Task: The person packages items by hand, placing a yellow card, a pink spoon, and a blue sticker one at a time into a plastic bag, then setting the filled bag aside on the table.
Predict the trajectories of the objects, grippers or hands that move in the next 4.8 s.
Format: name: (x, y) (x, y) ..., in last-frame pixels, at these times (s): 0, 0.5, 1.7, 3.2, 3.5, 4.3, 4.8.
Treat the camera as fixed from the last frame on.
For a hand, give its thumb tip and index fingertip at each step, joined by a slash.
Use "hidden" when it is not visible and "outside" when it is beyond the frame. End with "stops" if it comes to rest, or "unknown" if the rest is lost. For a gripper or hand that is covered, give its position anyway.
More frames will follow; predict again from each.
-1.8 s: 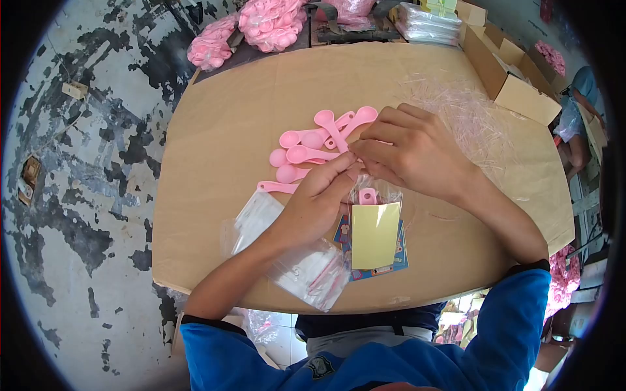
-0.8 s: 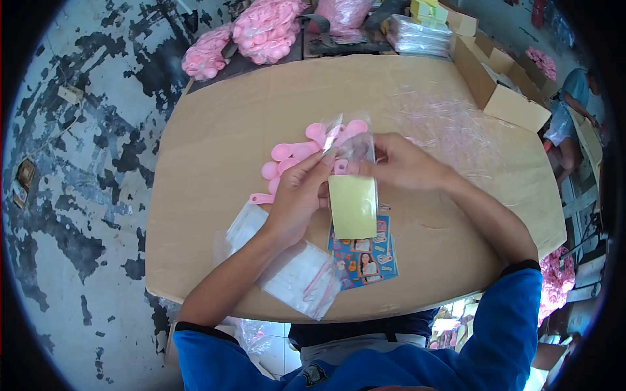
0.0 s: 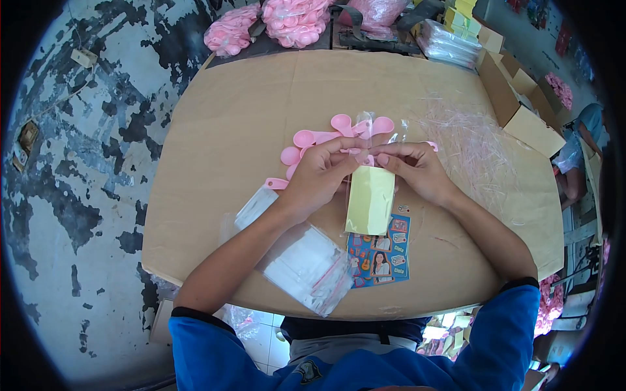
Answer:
clear bag with yellow card and pink spoon: (371, 195) (370, 191) (250, 135) stops
clear plastic bag: hidden hidden (279, 245) (310, 124) (305, 126) (300, 123) (317, 129)
blue sticker card with yellow back: hidden (381, 234) hidden (387, 218) (386, 189) (390, 163) (379, 177)
left hand: (360, 154)/(367, 147) (352, 151)/(361, 156) (256, 101)/(256, 93) (357, 147)/(358, 138) (351, 138)/(355, 131) (343, 130)/(343, 122) (372, 162)/(369, 145)
right hand: (380, 159)/(367, 152) (397, 159)/(380, 160) (311, 234)/(319, 225) (396, 232)/(387, 199) (393, 198)/(391, 191) (404, 165)/(392, 168) (394, 183)/(385, 184)

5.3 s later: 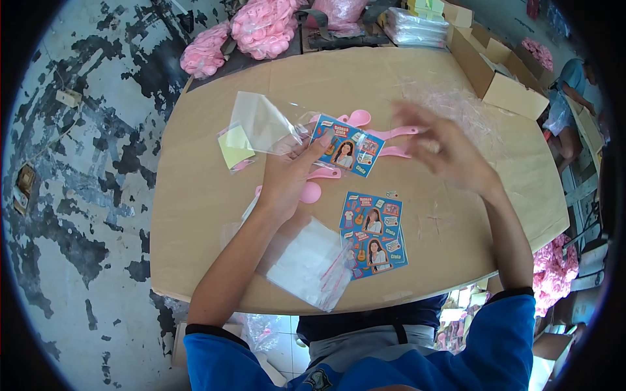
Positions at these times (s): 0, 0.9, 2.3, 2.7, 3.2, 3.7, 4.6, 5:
clear plastic bag: (284, 129) (335, 164) (307, 148) (366, 130) (434, 139) (367, 197) (363, 207) (374, 202)
blue sticker card with yellow back: (347, 146) (317, 161) (284, 146) (337, 136) (441, 163) (367, 218) (363, 221) (374, 224)
pink plastic spoon: (391, 133) (391, 133) (359, 149) (389, 130) (432, 142) (358, 174) (363, 184) (370, 187)
left hand: (327, 135)/(329, 122) (362, 182)/(351, 141) (312, 133)/(308, 108) (298, 126)/(322, 117) (365, 176)/(350, 126) (382, 195)/(392, 164) (347, 165)/(352, 146) (356, 170)/(360, 141)
right hand: (404, 138)/(396, 118) (374, 168)/(367, 165) (390, 150)/(378, 142) (430, 122)/(427, 119) (408, 74)/(412, 91) (350, 108)/(341, 97) (361, 150)/(357, 136) (387, 100)/(397, 99)

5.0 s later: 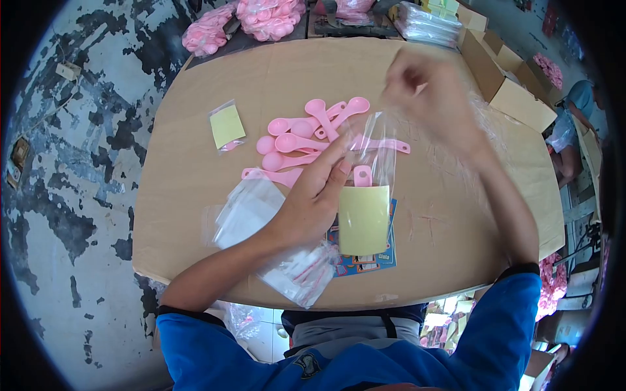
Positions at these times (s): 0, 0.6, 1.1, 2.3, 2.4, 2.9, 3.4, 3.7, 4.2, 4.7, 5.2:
clear plastic bag: (366, 195) (364, 183) (357, 192) (355, 189) (355, 190) (358, 193) (263, 109) (227, 125) stops
blue sticker card with yellow back: (364, 220) (364, 198) (356, 202) (355, 196) (354, 197) (358, 199) (264, 112) (227, 125) stops
pink plastic spoon: (363, 179) (362, 156) (356, 157) hidden hidden (353, 155) (267, 144) (233, 141) (229, 145) stops
clear plastic bag: hidden hidden hidden hidden hidden hidden hidden hidden (251, 253) (276, 224) (306, 187)
blue sticker card with yellow back: (381, 222) (381, 222) (381, 222) (381, 222) (381, 222) (381, 222) (381, 222) (381, 222) (375, 217) (370, 212) (365, 207)
left hand: (349, 159)/(356, 129) (340, 143)/(361, 142) (340, 146)/(355, 142) (340, 149)/(354, 151) (339, 151)/(351, 155) (343, 154)/(343, 157) (248, 93)/(240, 91) (207, 101)/(197, 91) (293, 279)/(303, 266) (302, 269)/(308, 264) (324, 169)/(346, 164)
right hand: (389, 87)/(400, 87) (405, 132)/(390, 125) (367, 164)/(359, 159) (385, 152)/(367, 148) (386, 154)/(367, 153) (389, 161)/(370, 166) (391, 154)/(378, 159) (372, 163)/(362, 152) (302, 219)/(304, 214) (310, 191)/(303, 180) (378, 207)/(368, 175)

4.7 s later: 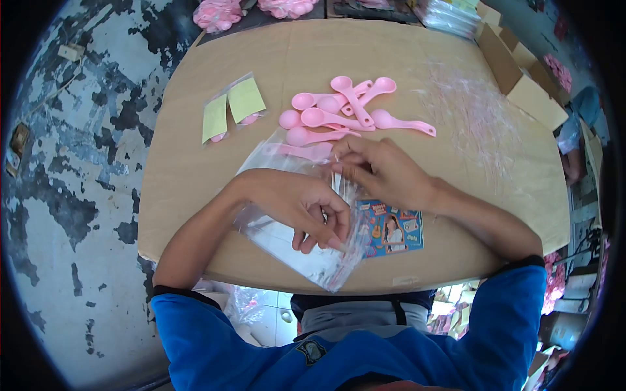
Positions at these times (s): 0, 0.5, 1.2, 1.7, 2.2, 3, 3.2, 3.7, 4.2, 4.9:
clear plastic bag: (308, 200) (349, 160) (320, 111) (302, 120) (306, 116) (313, 110) (307, 113) (322, 128) (359, 170) (401, 178)
blue sticker card with yellow back: (406, 186) (399, 178) (402, 159) (401, 159) (403, 139) (405, 124) (390, 139) (383, 153) (373, 153) (373, 171)
left hand: (333, 249)/(337, 245) (368, 142)/(382, 140) (331, 116)/(336, 107) (332, 121)/(338, 111) (332, 114)/(337, 104) (329, 109)/(332, 101) (337, 114)/(345, 110) (358, 137)/(352, 118) (378, 162)/(379, 148) (401, 211)/(397, 126)
right hand: (342, 167)/(335, 156) (416, 185)/(406, 152) (428, 179)/(412, 143) (415, 181)/(405, 156) (404, 165)/(400, 143) (417, 137)/(402, 130) (405, 155)/(391, 145) (398, 167)/(388, 163) (397, 171)/(385, 163) (398, 170)/(415, 177)

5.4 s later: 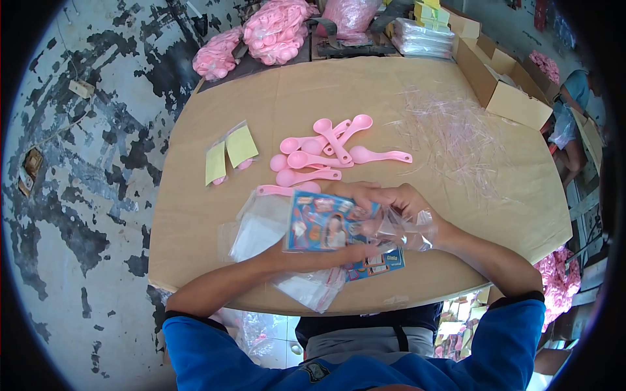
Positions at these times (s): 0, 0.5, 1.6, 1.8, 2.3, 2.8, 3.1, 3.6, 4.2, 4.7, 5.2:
clear plastic bag: (352, 224) (299, 171) (296, 168) (291, 167) (288, 165) (315, 179) (427, 147) (380, 157) (377, 189) (372, 224) (365, 217)
blue sticker card with yellow back: (331, 222) (279, 169) (275, 168) (272, 168) (265, 165) (294, 178) (412, 163) (387, 171) (379, 205) (370, 241) (360, 240)
pink plastic spoon: (379, 155) (379, 158) (382, 166) (384, 167) (391, 166) (366, 188) (430, 152) (359, 136) (363, 167) (366, 191) (360, 193)
left hand: (373, 247)/(371, 202) (314, 172)/(303, 142) (320, 178)/(299, 135) (317, 176)/(296, 134) (303, 166)/(283, 125) (336, 189)/(324, 143) (293, 148)/(294, 123) (387, 174)/(385, 140) (359, 141)/(365, 123) (368, 174)/(376, 151) (361, 170)/(366, 140)
right hand: (359, 218)/(353, 216) (401, 169)/(395, 159) (397, 171)/(394, 171) (401, 169)/(396, 173) (406, 168)/(399, 172) (385, 189)/(380, 186) (453, 118)/(455, 121) (389, 44)/(385, 45) (359, 126)/(355, 115) (372, 142)/(366, 134) (431, 137)/(430, 124)

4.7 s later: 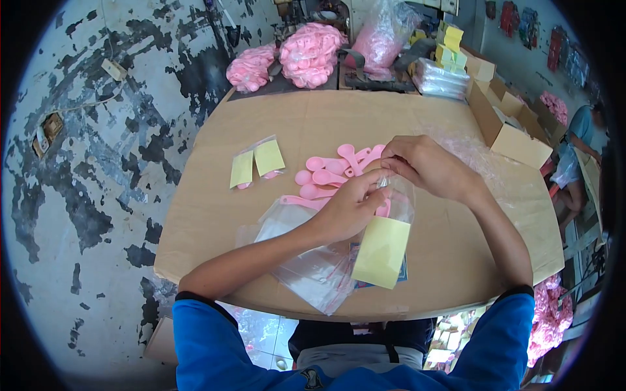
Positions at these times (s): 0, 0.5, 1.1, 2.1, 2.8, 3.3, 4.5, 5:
clear plastic bag: (384, 237) (380, 229) (390, 247) (399, 226) (390, 217) (387, 218) (343, 170) hidden
blue sticker card with yellow back: (381, 251) (374, 248) (386, 266) (399, 235) (389, 225) (385, 225) (341, 176) hidden
pink plastic spoon: (382, 208) (378, 208) (388, 227) (388, 202) (380, 190) (380, 192) (332, 134) hidden
left hand: (386, 194)/(393, 176) (382, 188)/(387, 165) (393, 207)/(399, 179) (385, 184)/(394, 184) (380, 182)/(387, 174) (376, 182)/(387, 184) (335, 159)/(334, 136) (303, 194)/(313, 182)
right hand: (392, 167)/(388, 160) (441, 166)/(441, 155) (435, 151)/(432, 153) (402, 202)/(394, 193) (410, 188)/(396, 184) (423, 199)/(408, 196) (407, 201)/(397, 192) (326, 236)/(331, 226)

